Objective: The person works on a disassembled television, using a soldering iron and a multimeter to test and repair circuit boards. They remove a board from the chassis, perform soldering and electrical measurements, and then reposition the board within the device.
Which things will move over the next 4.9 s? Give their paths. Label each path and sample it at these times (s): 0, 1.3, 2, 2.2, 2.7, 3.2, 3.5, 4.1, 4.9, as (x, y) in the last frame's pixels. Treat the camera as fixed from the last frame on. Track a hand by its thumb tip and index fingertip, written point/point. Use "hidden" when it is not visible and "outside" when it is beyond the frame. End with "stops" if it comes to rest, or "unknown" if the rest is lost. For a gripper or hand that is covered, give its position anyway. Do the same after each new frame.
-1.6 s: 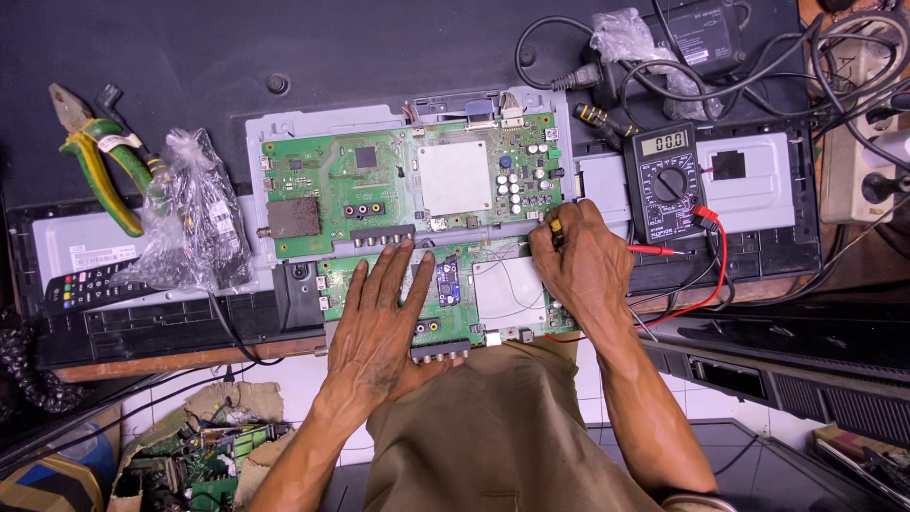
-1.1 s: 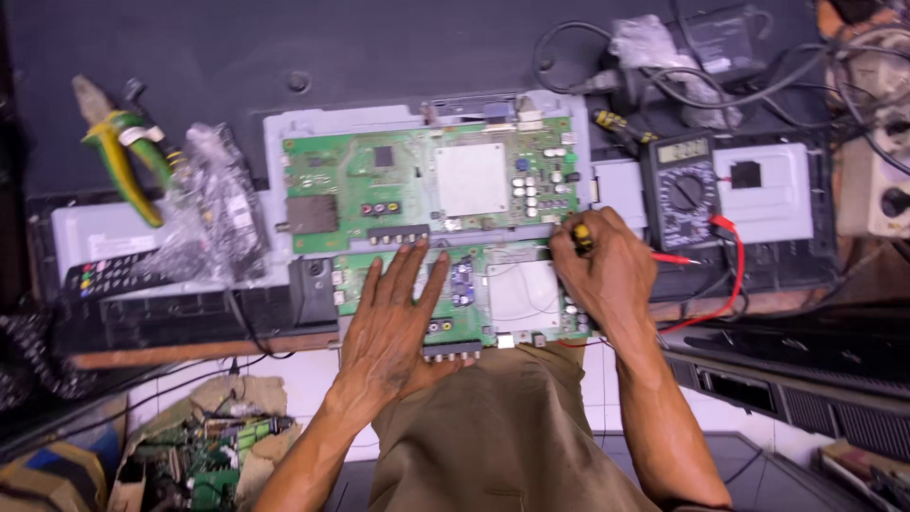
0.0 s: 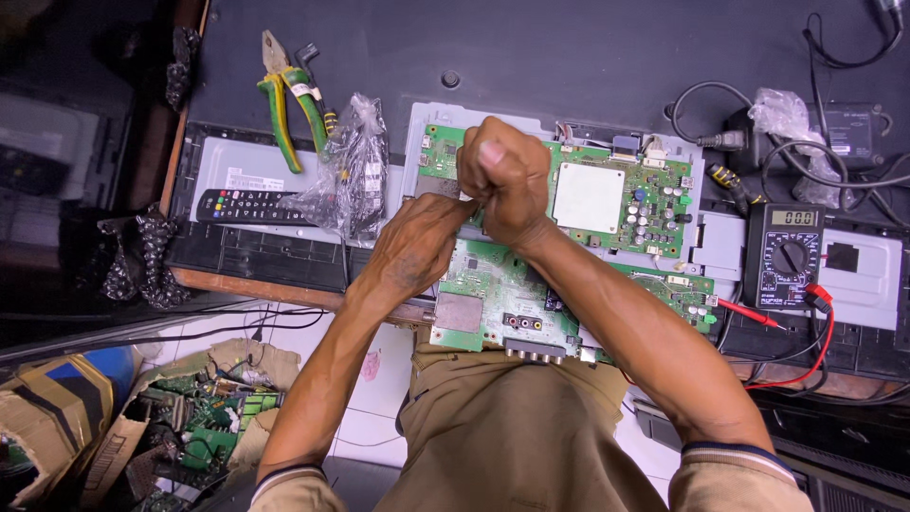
yellow and black screwdriver: (481, 203) (458, 177) (451, 186) (452, 183) (534, 169) (662, 76) (640, 62) (640, 37) (612, 54)
left hand: (448, 229)/(471, 221) (449, 224)/(435, 234) (458, 226)/(440, 212) (448, 233)/(436, 221) (473, 222)/(471, 221) (546, 156)/(569, 136) (549, 157)/(562, 143) (551, 154)/(559, 145) (549, 157)/(551, 150)
right hand: (488, 144)/(484, 181) (486, 141)/(428, 176) (480, 150)/(430, 205) (478, 158)/(429, 194) (578, 136)/(495, 182) (723, 35)/(633, 83) (694, 24)/(615, 72) (667, 29)/(630, 33) (649, 44)/(593, 57)

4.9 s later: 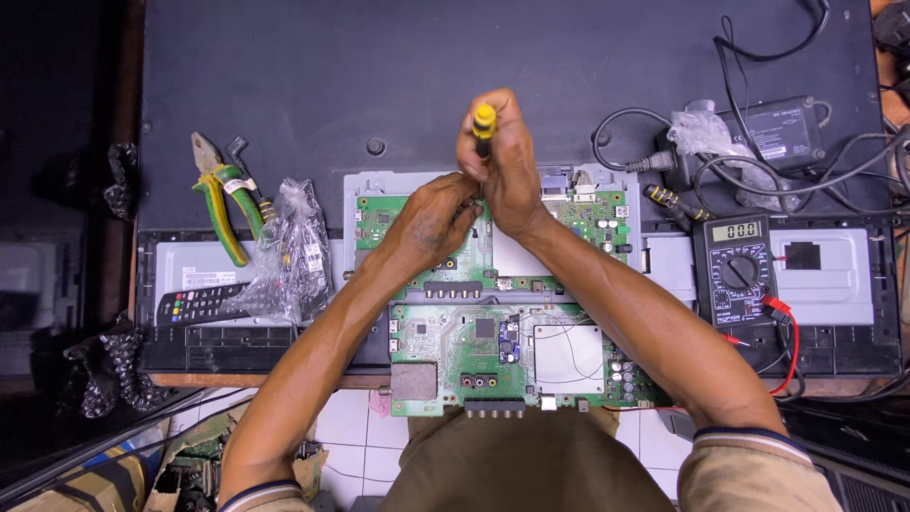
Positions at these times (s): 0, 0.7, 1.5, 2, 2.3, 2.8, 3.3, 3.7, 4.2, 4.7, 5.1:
yellow and black screwdriver: (483, 131) (469, 140) (455, 154) (469, 146) (498, 141) (664, 233) (573, 274) (557, 260) (553, 261) (548, 263) (546, 258)
left hand: (476, 210)/(476, 203) (474, 208)/(476, 196) (466, 211)/(460, 213) (466, 209)/(461, 212) (475, 204)/(483, 194) (481, 205)/(490, 203) (482, 202)/(477, 201) (479, 154)/(489, 157) (533, 167)/(539, 173) (553, 185)/(547, 188) (548, 189)/(545, 190)
right hand: (511, 121)/(471, 132) (490, 127)/(453, 135) (487, 131)/(441, 153) (507, 112)/(451, 154) (537, 113)/(479, 168) (657, 244)/(619, 246) (525, 284)/(565, 228) (502, 268)/(554, 207) (502, 265)/(548, 208) (499, 262)/(547, 209) (497, 257)/(547, 207)

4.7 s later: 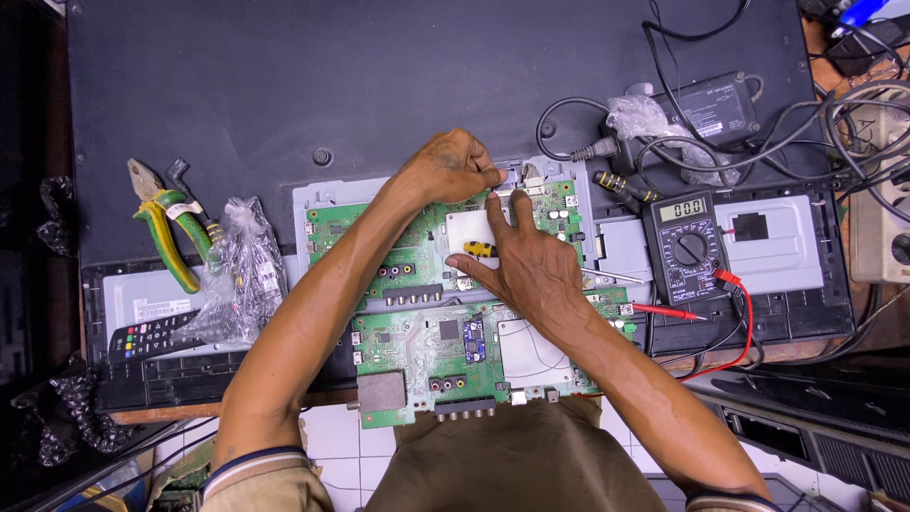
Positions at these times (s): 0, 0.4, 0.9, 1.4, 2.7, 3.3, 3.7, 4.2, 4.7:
yellow and black screwdriver: (500, 255) (497, 250) (498, 252) (501, 251) (608, 252) (622, 246) (760, 242) (667, 209) (645, 207)
left hand: (500, 176)/(495, 180) (497, 181)/(494, 182) (496, 178)/(497, 181) (498, 144)/(492, 162) (452, 301)/(419, 203) (456, 293)/(418, 204) (509, 251)/(503, 206) (552, 261)/(592, 236) (582, 243)/(582, 251)
right hand: (451, 259)/(495, 201) (449, 254)/(494, 199) (449, 256)/(493, 199) (452, 260)/(494, 198) (579, 272)/(587, 243) (598, 263)/(597, 237) (808, 259)/(731, 213) (712, 213)/(635, 177) (693, 187)/(612, 231)

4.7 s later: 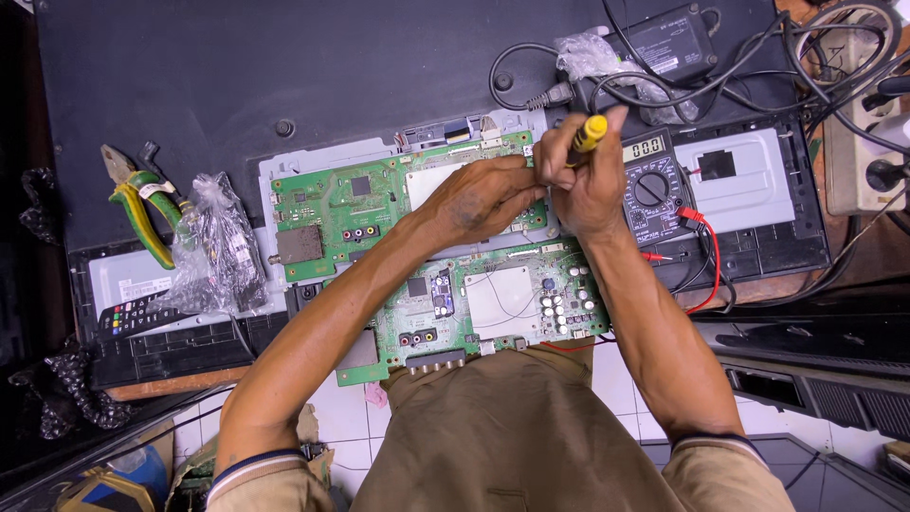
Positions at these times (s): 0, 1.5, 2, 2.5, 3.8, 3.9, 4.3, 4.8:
yellow and black screwdriver: (584, 139) (610, 148) (682, 155) (545, 198) (551, 183) (541, 193) (516, 205) (553, 261)
green circuit board with white heat sink: (407, 201) (407, 201) (407, 201) (405, 208) (338, 91) (337, 80) (356, 51) (367, 49)
left hand: (536, 189)/(538, 197) (532, 211)/(540, 190) (518, 192)/(515, 199) (389, 271)/(390, 284) (293, 125)/(300, 129) (299, 126)/(308, 117) (326, 96)/(319, 72) (378, 310)/(363, 263)
right hand: (628, 114)/(556, 169) (659, 145)/(579, 141) (709, 175)/(633, 148) (539, 209)/(538, 184) (513, 191)/(520, 142) (506, 200)/(505, 161) (485, 212)/(478, 183) (524, 268)/(549, 229)

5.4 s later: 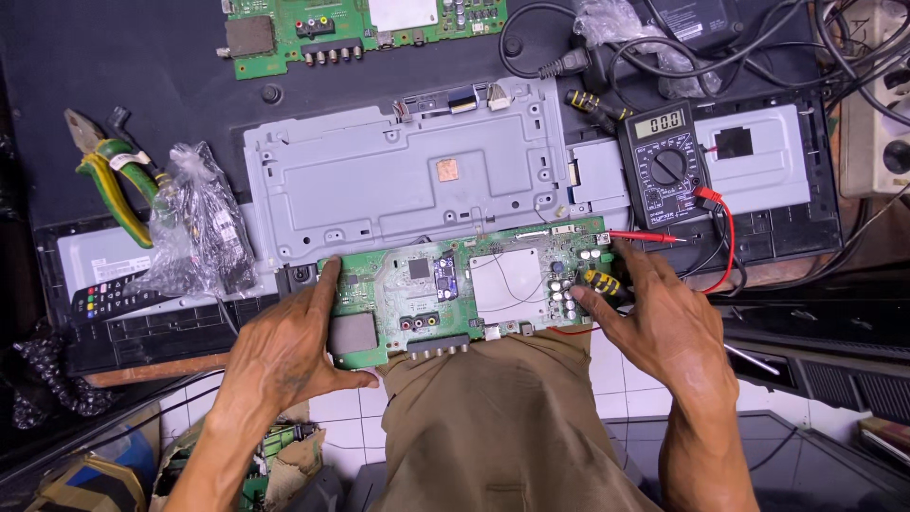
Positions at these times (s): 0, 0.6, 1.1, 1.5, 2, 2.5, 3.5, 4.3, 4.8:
yellow and black screwdriver: (611, 289) (615, 302) (572, 187) (554, 170) (559, 185) (557, 189) (583, 240) (552, 258) (549, 254)
green circuit board with blue module and jumper wires: (468, 292) (463, 294) (426, 195) (417, 184) (418, 185) (416, 179) (412, 176) (412, 179) (402, 183)
left hand: (373, 384)/(333, 256) (362, 384)/(335, 254) (333, 307)/(286, 170) (333, 287)/(286, 158) (349, 276)/(306, 149) (343, 266)/(303, 142) (350, 258)/(311, 142) (349, 255)/(317, 146) (337, 260)/(306, 146)
right hand: (578, 291)/(619, 234) (571, 339)/(619, 249) (536, 208)/(579, 148) (517, 185)/(557, 133) (522, 202)/(563, 139) (518, 210)/(559, 148) (563, 245)/(557, 223) (548, 265)/(532, 234) (547, 259)/(528, 235)

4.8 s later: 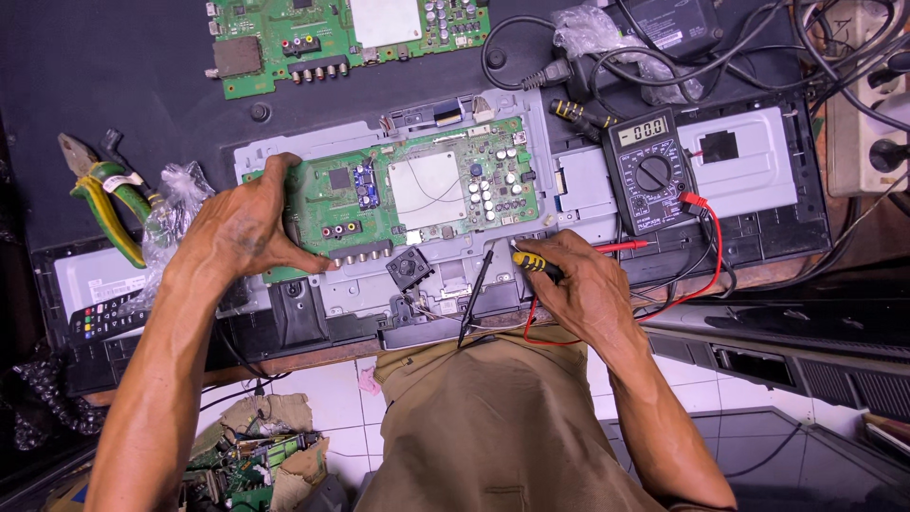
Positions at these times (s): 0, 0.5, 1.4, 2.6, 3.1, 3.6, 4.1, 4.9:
yellow and black screwdriver: (537, 265) (539, 260) (546, 252) (545, 250) (538, 251) (534, 252) (534, 246) (547, 247)
left hand: (327, 276)/(294, 166) (331, 275)/(297, 168) (330, 274)/(298, 168) (307, 292)/(269, 199) (288, 302)/(251, 273) (286, 292)/(246, 259) (354, 275)/(337, 236) (406, 263)/(400, 227)
right hand: (536, 269)/(516, 246) (533, 263)/(523, 234) (549, 255)/(545, 215) (540, 243)/(534, 220) (527, 246)/(524, 230) (523, 246)/(521, 229) (516, 247)/(514, 230) (539, 249)/(534, 232)

